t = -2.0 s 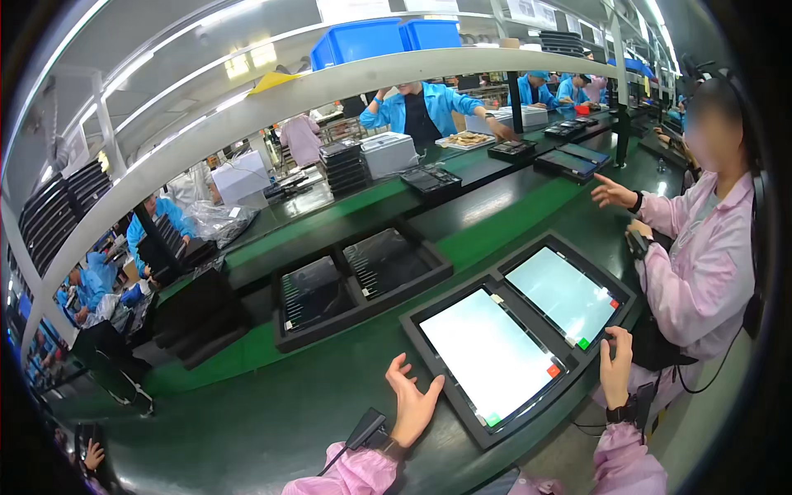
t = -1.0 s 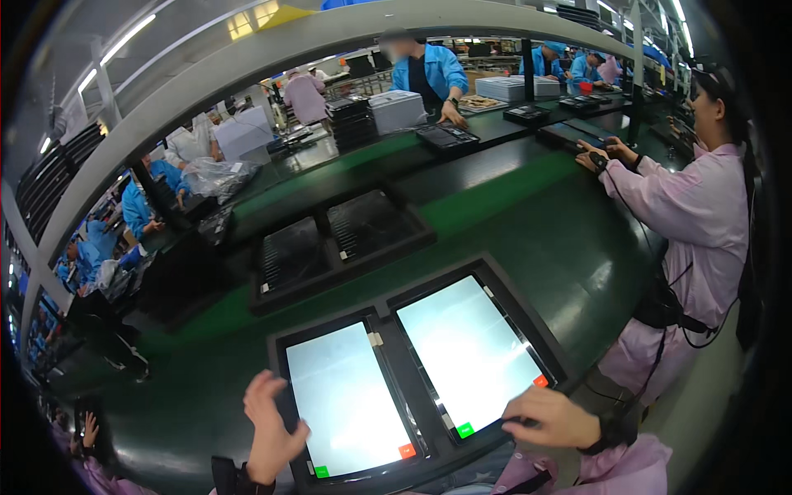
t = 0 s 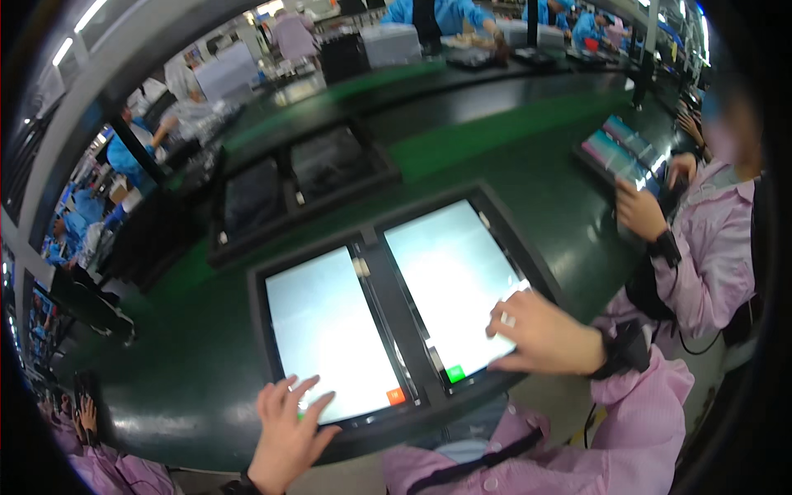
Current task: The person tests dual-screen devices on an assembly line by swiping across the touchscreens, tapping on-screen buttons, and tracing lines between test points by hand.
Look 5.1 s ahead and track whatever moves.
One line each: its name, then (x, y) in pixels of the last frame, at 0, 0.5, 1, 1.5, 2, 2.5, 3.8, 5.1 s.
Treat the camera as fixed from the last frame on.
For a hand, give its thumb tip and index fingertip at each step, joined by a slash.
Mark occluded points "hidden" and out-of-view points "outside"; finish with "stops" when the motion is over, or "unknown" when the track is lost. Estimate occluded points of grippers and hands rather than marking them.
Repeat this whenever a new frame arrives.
left hand: (334, 432)/(327, 399) (320, 429)/(329, 415) (354, 429)/(372, 421) (360, 426)/(368, 419) (347, 430)/(362, 422) (342, 429)/(349, 422) (266, 391)/(245, 384) (295, 427)/(252, 391)
right hand: (500, 364)/(497, 338) (504, 368)/(496, 336) (510, 361)/(492, 332) (511, 363)/(512, 354) (484, 337)/(482, 326) (445, 328)/(440, 324) (522, 326)/(519, 326) (486, 384)/(476, 374)

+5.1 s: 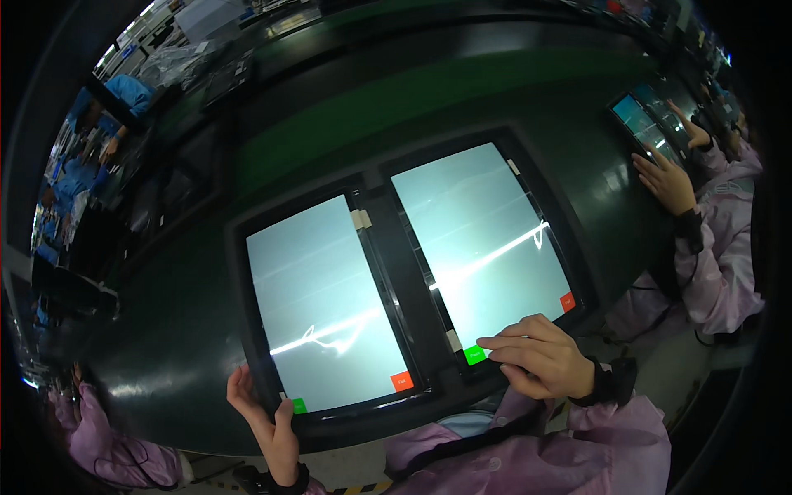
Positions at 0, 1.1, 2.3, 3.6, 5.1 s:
left hand: (287, 406)/(237, 368) (267, 384)/(211, 343) (243, 271)/(236, 237) (364, 401)/(368, 366) (334, 393)/(330, 369)
right hand: (504, 365)/(495, 354) (539, 308)/(521, 285) (442, 190)/(414, 172) (580, 308)/(555, 282) (477, 225)/(450, 210)

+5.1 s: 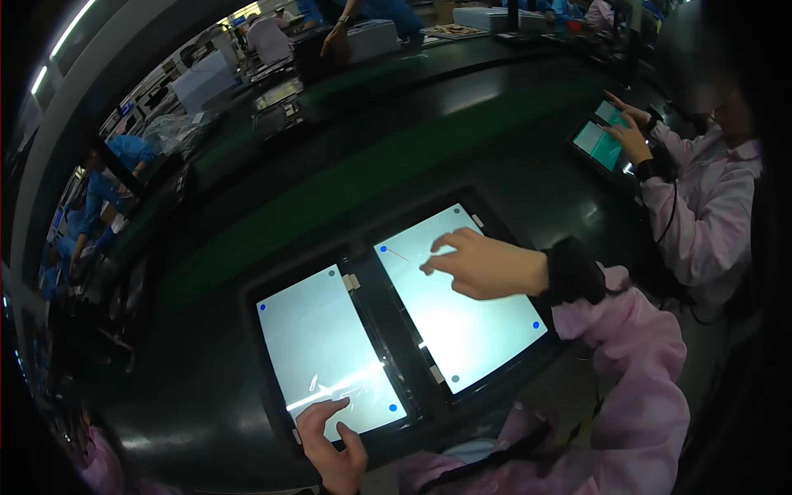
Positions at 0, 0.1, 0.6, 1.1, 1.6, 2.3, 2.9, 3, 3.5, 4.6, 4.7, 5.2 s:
left hand: (342, 427)/(337, 405) (343, 427)/(337, 405) (331, 425)/(316, 404) (285, 394)/(287, 367) (256, 336)/(247, 302) (318, 398)/(312, 361) (370, 439)/(377, 399) (371, 440)/(380, 401) (366, 442)/(380, 405) (313, 308)/(318, 275) (311, 322)/(316, 289) (306, 437)/(300, 406)
right hand: (454, 276)/(429, 266) (486, 299)/(463, 288) (555, 345)/(534, 327) (576, 288)/(572, 265) (579, 282)/(577, 265) (580, 283)/(577, 267) (579, 283)/(577, 266) (579, 283)/(577, 266) (578, 283)/(576, 265) (478, 227)/(464, 213) (479, 241)/(466, 225) (489, 376)/(461, 355)

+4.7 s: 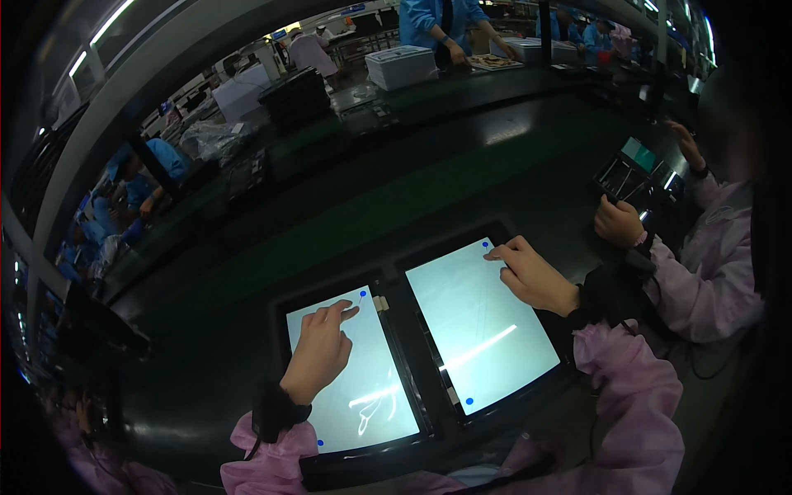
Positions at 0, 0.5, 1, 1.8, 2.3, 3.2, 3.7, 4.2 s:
black foam tray holding two tablets: (417, 349) (417, 349) (417, 349) (412, 351) (381, 247) (322, 204) stops
left hand: (338, 337)/(347, 307) (318, 444)/(317, 414) (319, 466)/(317, 437) (339, 475)/(307, 451) (316, 348)/(310, 349) (312, 296)/(301, 280) (305, 287)/(288, 274) (352, 309)/(351, 291)
right hand: (504, 274)/(492, 258) (501, 402)/(477, 380) (503, 413)/(476, 398) (528, 417)/(542, 405) (469, 286)/(476, 270) (432, 244)/(433, 228) (423, 250)/(423, 234) (436, 265)/(432, 248)

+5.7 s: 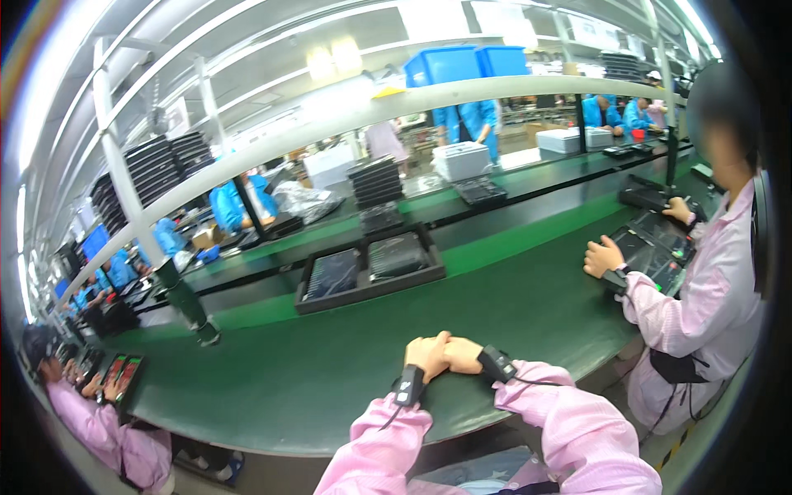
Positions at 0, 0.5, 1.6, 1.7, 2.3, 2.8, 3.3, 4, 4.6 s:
left hand: (451, 352)/(447, 338) (441, 367)/(442, 336) (487, 322)/(460, 343) (476, 319)/(453, 343) (480, 324)/(460, 354) (488, 317)/(462, 338) (482, 328)/(454, 334) (470, 351)/(480, 350) (481, 346)/(491, 342)
right hand: (449, 365)/(435, 362) (444, 376)/(431, 372) (446, 346)/(431, 342) stops

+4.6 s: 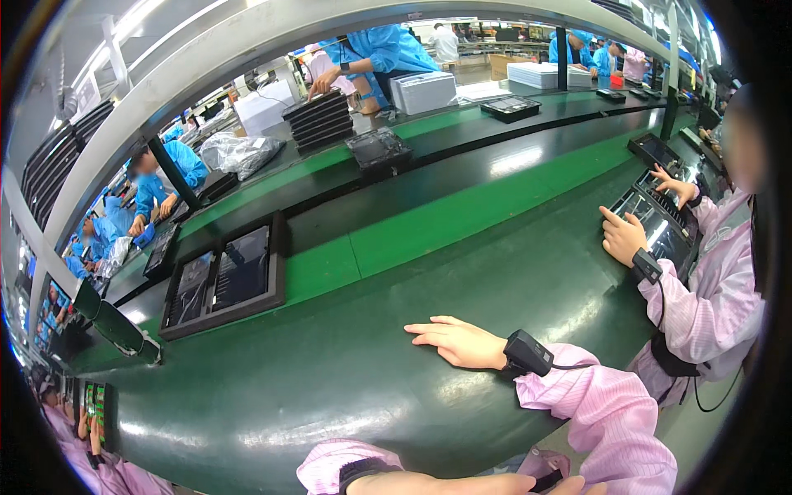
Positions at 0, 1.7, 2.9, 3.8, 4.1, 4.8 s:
left hand: outside (508, 379)/(519, 342) (506, 382)/(503, 324) (479, 427)/(501, 401) (496, 410)/(495, 372) (499, 410)/(512, 382)
right hand: (439, 347)/(416, 343) (496, 335)/(448, 311) (422, 362)/(408, 328) (420, 389)/(411, 360) (440, 328)/(429, 332) (425, 344)/(409, 360)

